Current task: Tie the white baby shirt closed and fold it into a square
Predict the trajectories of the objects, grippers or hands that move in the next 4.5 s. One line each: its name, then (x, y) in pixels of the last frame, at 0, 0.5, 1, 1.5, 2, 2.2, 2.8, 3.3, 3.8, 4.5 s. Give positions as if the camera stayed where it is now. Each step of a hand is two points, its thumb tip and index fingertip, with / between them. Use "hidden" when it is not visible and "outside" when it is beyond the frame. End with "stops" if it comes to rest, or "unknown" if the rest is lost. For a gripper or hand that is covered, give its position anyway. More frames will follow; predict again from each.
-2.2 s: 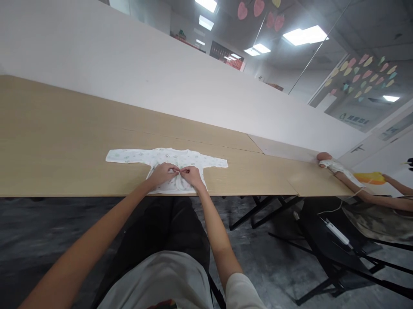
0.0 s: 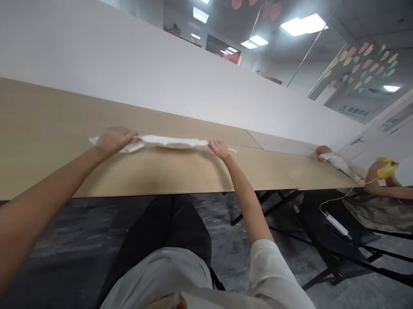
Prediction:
white patterned baby shirt: (176, 142) (175, 163) stops
left hand: (139, 139)/(133, 138) (110, 169)/(119, 162) (92, 159)/(96, 152) (110, 162)/(109, 159) (111, 162)/(110, 159) (110, 162)/(109, 160) (110, 162)/(110, 159) (110, 161)/(103, 158) (118, 151)/(112, 148) (182, 165)/(184, 162)
right hand: (208, 144)/(209, 147) (222, 171)/(217, 168) (234, 167)/(230, 165) (230, 161)/(227, 160) (176, 158)/(173, 155) (171, 163)/(167, 159) (168, 167)/(164, 165) (191, 166)/(188, 165) (194, 171)/(192, 173) (194, 171)/(192, 173)

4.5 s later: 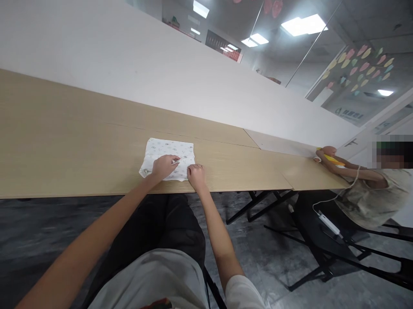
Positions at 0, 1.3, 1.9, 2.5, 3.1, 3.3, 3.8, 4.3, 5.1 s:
left hand: (177, 163)/(179, 160) (163, 166)/(167, 161) (140, 174)/(147, 169) (134, 163)/(144, 157) (146, 145)/(149, 142) (145, 147)/(148, 144) (148, 150)/(147, 150) (147, 152)/(146, 151) (149, 153)/(148, 154)
right hand: (189, 170)/(188, 171) (189, 170)/(188, 172) (196, 176)/(189, 173) (200, 166)/(195, 168) (193, 155)/(192, 159) (193, 156)/(192, 156) (191, 154)/(190, 154) (193, 156)/(191, 155) (190, 156)/(190, 157)

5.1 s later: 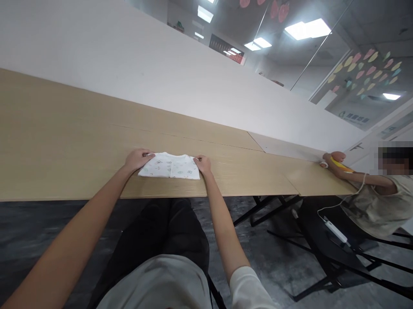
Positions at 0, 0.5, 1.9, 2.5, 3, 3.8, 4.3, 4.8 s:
white patterned baby shirt: (170, 167) (178, 138) (172, 170) stops
left hand: (154, 155)/(153, 156) (153, 117)/(149, 123) (117, 147)/(110, 148) (176, 155)/(177, 154) (175, 155)/(177, 155) (175, 154)/(177, 155) (178, 157)/(179, 156) (178, 162)/(177, 162)
right hand: (194, 159)/(194, 160) (212, 125)/(211, 132) (223, 159)/(222, 159) (179, 155)/(177, 154) (180, 155)/(178, 154) (182, 156)/(179, 154) stops

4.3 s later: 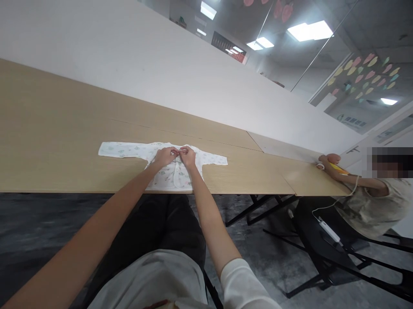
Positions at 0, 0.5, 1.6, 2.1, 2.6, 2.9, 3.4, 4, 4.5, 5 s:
left hand: (177, 154)/(178, 154) (178, 159)/(177, 160) (179, 158)/(177, 160) (177, 159)/(178, 159) (173, 166)/(175, 168) (175, 170)/(174, 172) (177, 170)/(176, 171) (177, 168)/(177, 169) (175, 155)/(177, 156) (174, 151)/(177, 150)
right hand: (181, 152)/(179, 150) (183, 152)/(181, 150) (179, 157)/(178, 155) (183, 156)/(182, 153) (181, 162)/(179, 162) (180, 171)/(177, 172) (181, 169)/(179, 171) (183, 166)/(182, 164) (178, 156)/(180, 153) (183, 154)/(179, 150)

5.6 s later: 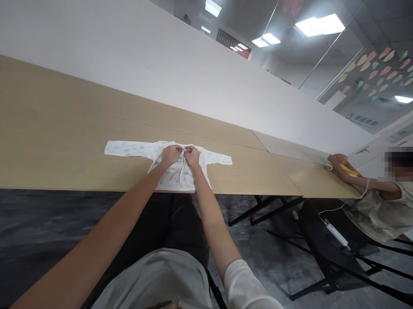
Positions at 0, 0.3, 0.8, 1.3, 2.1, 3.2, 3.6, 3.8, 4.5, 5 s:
left hand: (179, 152)/(182, 150) (179, 151)/(182, 149) (179, 151)/(181, 150) (176, 151)/(178, 150) (179, 159)/(182, 159) (182, 157)/(182, 158) (181, 158)/(182, 158) (181, 158)/(182, 158) (177, 158)/(180, 158) (178, 162)/(179, 163)
right hand: (186, 152)/(183, 148) (188, 150)/(184, 147) (186, 151)/(185, 147) (187, 152)/(183, 150) (185, 154)/(181, 154) (187, 158)/(182, 154) (185, 160)/(181, 153) (184, 160)/(181, 154) (185, 160)/(183, 157) (182, 161)/(180, 161)

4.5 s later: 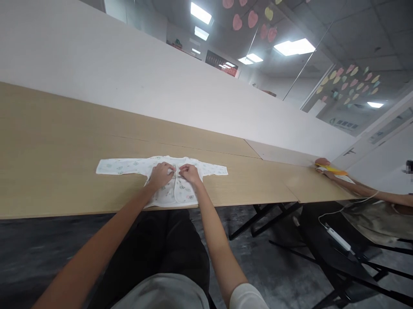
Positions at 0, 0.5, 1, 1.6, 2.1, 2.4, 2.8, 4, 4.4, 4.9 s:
white patterned baby shirt: (172, 181) (173, 182) (174, 181) (174, 181) (174, 181) (175, 181) (175, 181) (174, 180) (173, 176) (176, 149)
left hand: (173, 171)/(175, 172) (173, 177)/(175, 177) (178, 183)/(179, 183) (178, 183)/(177, 182) (176, 183)/(177, 182) (177, 182)/(177, 183) (177, 181)/(177, 183) (150, 161)/(147, 159) (146, 155)/(144, 154) (138, 142)/(129, 141)
right hand: (181, 174)/(178, 170) (178, 175)/(176, 175) (183, 183)/(180, 174) (182, 183)/(179, 175) (180, 184)/(178, 176) (181, 184)/(178, 177) (181, 185)/(179, 179) (197, 165)/(198, 164) (200, 159)/(202, 161) (214, 149)/(215, 151)

